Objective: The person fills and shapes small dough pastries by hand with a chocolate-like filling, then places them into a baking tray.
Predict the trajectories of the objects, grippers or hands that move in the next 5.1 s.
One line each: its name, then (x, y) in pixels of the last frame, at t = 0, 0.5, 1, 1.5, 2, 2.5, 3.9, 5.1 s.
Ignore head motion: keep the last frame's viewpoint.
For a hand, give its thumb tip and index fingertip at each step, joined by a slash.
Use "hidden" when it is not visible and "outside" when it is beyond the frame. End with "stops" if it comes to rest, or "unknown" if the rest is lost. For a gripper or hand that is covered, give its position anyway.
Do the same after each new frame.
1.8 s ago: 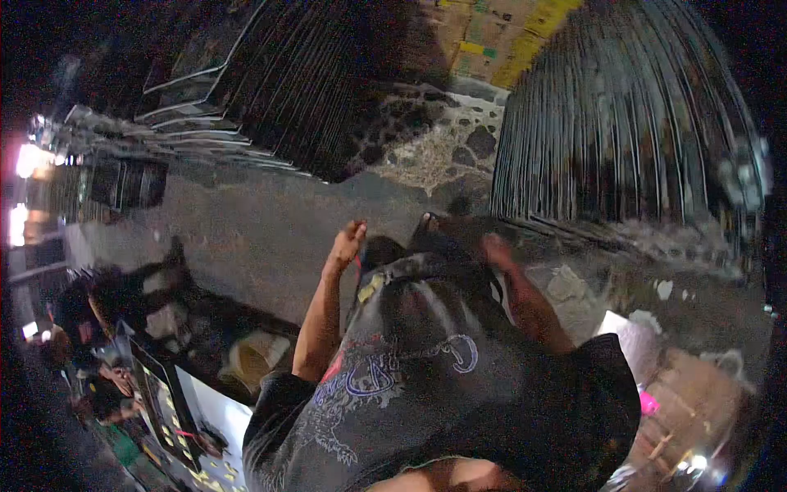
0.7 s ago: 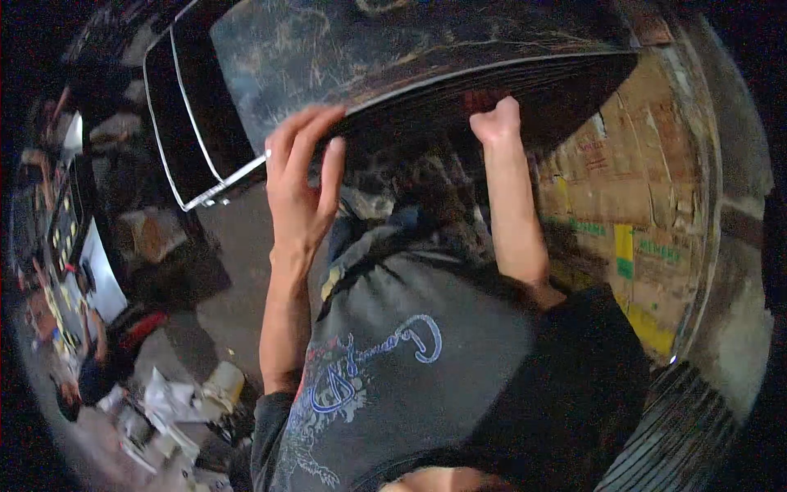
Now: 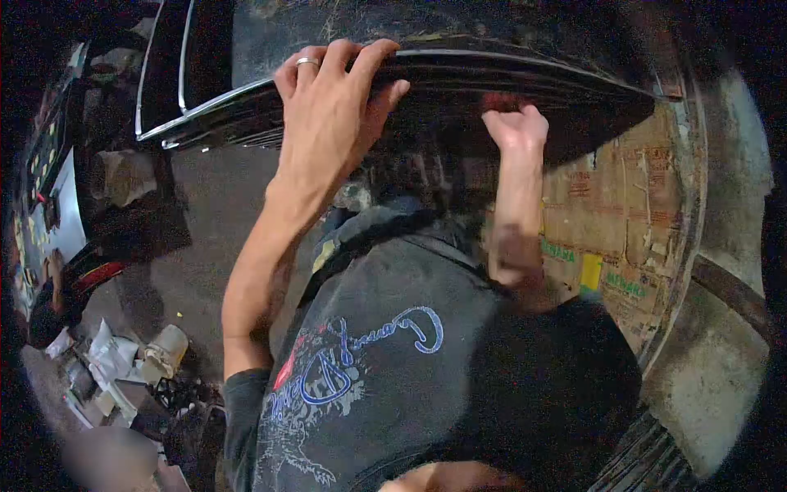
stack of dark metal baking trays: (400, 49) (412, 59) (354, 44) (286, 39) (229, 38) (92, 138) hidden hidden
left hand: (395, 86)/(392, 43) (392, 157)/(403, 116) (426, 76)/(412, 9) (353, 97)/(308, 72) (335, 24)/(286, 24) (99, 159)/(77, 189) (84, 386)/(88, 386) (92, 350)/(98, 349)
right hand: (524, 97)/(510, 78) (530, 136)/(516, 124) (548, 153)/(526, 121) unknown

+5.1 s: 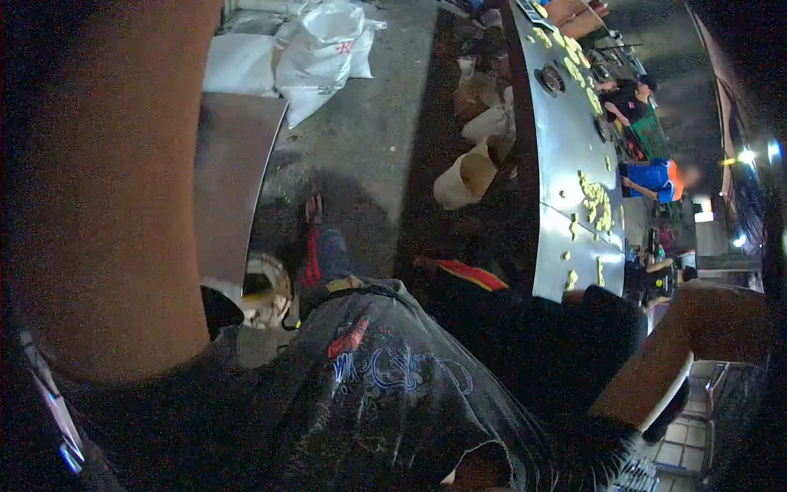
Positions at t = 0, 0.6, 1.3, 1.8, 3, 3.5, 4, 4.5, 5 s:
stack of dark metal baking trays: hidden hidden hidden (616, 44) (577, 89) (577, 100) (576, 106) stops
left hand: (349, 308)/(336, 309) (411, 36)/(397, 39) outside outside (581, 56)/(581, 55) (580, 68)/(584, 67) (571, 57)/(573, 57) outside outside

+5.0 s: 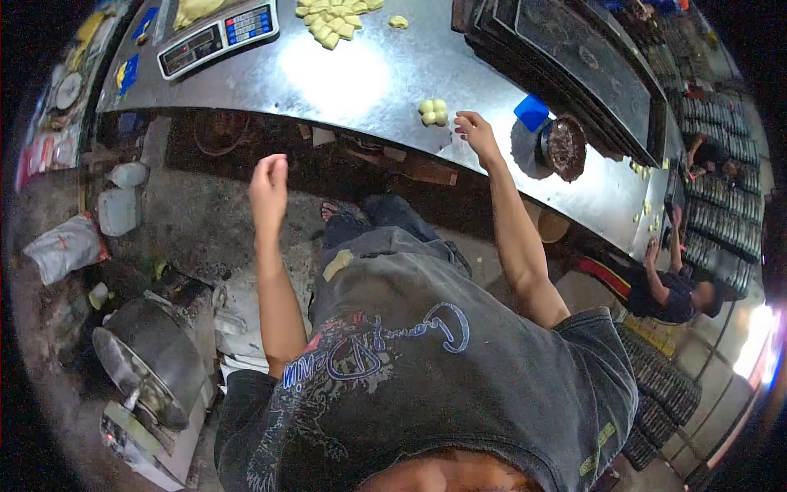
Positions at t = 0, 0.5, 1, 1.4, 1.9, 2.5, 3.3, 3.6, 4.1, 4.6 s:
cluster of four dough balls: (433, 112) (433, 108) (525, 23) (518, 15) (518, 15) hidden hidden hidden hidden hidden
small yellow dough piece: hidden (373, 1) (373, 1) (373, 1) (401, 22) (452, 48) (679, 245) (681, 242) (685, 235) (692, 223)
left hand: (281, 160)/(281, 156) (358, 129)/(356, 125) (276, 113)/(277, 113) (220, 102)/(223, 100) (224, 82)/(230, 82) (463, 37)/(464, 26) (727, 146)/(722, 148) (754, 302)/(750, 254) (748, 311)/(740, 231) unknown
right hand: (459, 118)/(456, 115) (429, 110)/(428, 100) (518, 11)/(531, 19) (385, 1)/outside (404, 17)/(398, 20) (453, 53)/(453, 49) (675, 218)/(671, 206) (686, 261)/(685, 238) (659, 276)/(655, 248) (680, 264)/(680, 232)

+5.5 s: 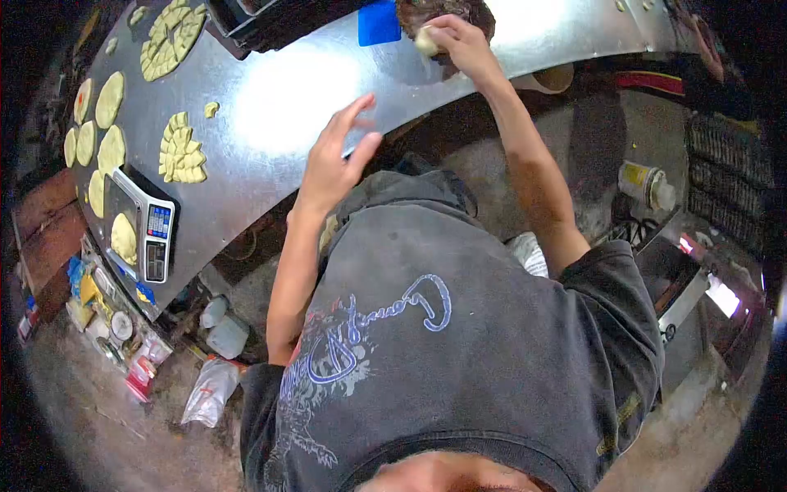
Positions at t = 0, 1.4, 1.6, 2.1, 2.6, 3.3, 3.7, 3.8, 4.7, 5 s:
small yellow dough piece: (428, 41) (241, 155) (238, 159) (254, 137) (281, 142) (243, 159) (245, 177) (248, 173) (264, 159) (264, 159)
small yellow dough piece: (211, 109) (211, 109) (211, 109) (211, 109) (211, 109) (211, 109) (211, 109) (211, 109) (211, 109) (211, 133)
left hand: (378, 137)/(369, 100) (190, 213)/(197, 196) (174, 215)/(180, 197) (201, 186)/(201, 164) (216, 173)/(213, 153) (201, 200)/(201, 177) (159, 222)/(209, 199) (156, 224)/(212, 196) (161, 271)/(167, 255) (163, 269)/(169, 254)
right hand: (429, 31)/(424, 27) (190, 186)/(190, 184) (191, 181)/(188, 180) (221, 170)/(225, 168) (257, 188)/(253, 174) (200, 195)/(199, 184) (193, 215)/(189, 204) (185, 210)/(199, 202) (204, 138)/(200, 126) (197, 137)/(196, 133)

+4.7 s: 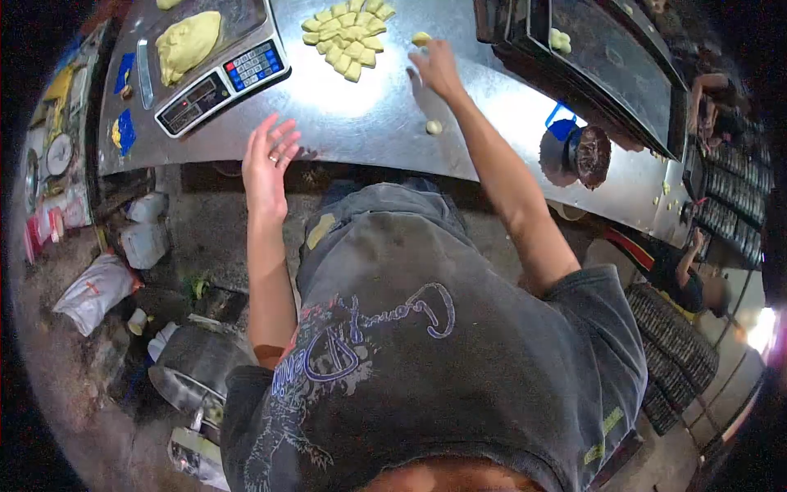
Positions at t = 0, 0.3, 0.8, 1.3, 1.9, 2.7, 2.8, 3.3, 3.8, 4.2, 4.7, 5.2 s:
small yellow dough piece: (421, 39) (399, 55) (406, 103) (553, 200) (580, 154) (554, 151) (552, 146) (556, 171) (564, 190) (570, 198) (530, 192) (453, 151)
left hand: (261, 128)/(276, 116) (264, 127)/(280, 117) (381, 60)/(403, 50) (573, 221)/(596, 188) (517, 188)/(515, 173) (548, 173)/(548, 152) (550, 164)/(551, 140) (557, 183)/(555, 172) (577, 185)/(564, 186) (592, 214)/(590, 189) (541, 182)/(547, 184) (441, 146)/(439, 151)
right hand: (411, 57)/(418, 43) (394, 45)/(391, 39) (407, 110)/(412, 90) (566, 187)/(555, 168) (580, 158)/(579, 156) (585, 172)/(576, 152) (575, 175)/(570, 147) (579, 176)/(569, 162) (577, 217)/(578, 211) (590, 200)/(585, 196) (547, 192)/(545, 185) (467, 162)/(464, 144)

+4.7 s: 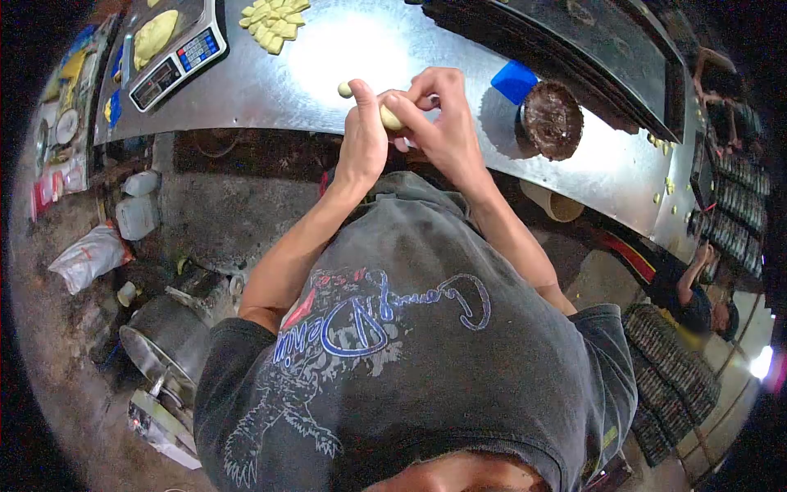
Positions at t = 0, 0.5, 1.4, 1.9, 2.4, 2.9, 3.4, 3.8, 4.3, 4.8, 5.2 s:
small yellow dough piece: (391, 116) (325, 93) (357, 82) stops
small yellow dough piece: hidden hidden (294, 19) (369, 24) (312, 64) (543, 121) (528, 108) (352, 34) (325, 50) (402, 74) (450, 98)
left hand: (354, 79)/(419, 105) (280, 79)/(313, 96) (166, 113)/(185, 104) (182, 90)/(205, 84) (329, 57)/(338, 32) (453, 147)/(465, 119) (412, 100)/(417, 87) (338, 51)/(344, 36) (302, 51)/(309, 47) (391, 64)/(405, 75) (454, 101)/(462, 91)
right hand: (396, 103)/(403, 99) (324, 96)/(322, 79) (292, 24)/(310, 18) (357, 18)/(370, 13) (314, 66)/(320, 47) (555, 117)/(555, 107) (547, 87)/(526, 91) (364, 40)/(360, 22) (324, 38)/(324, 35) (387, 97)/(404, 91) (465, 101)/(467, 97)

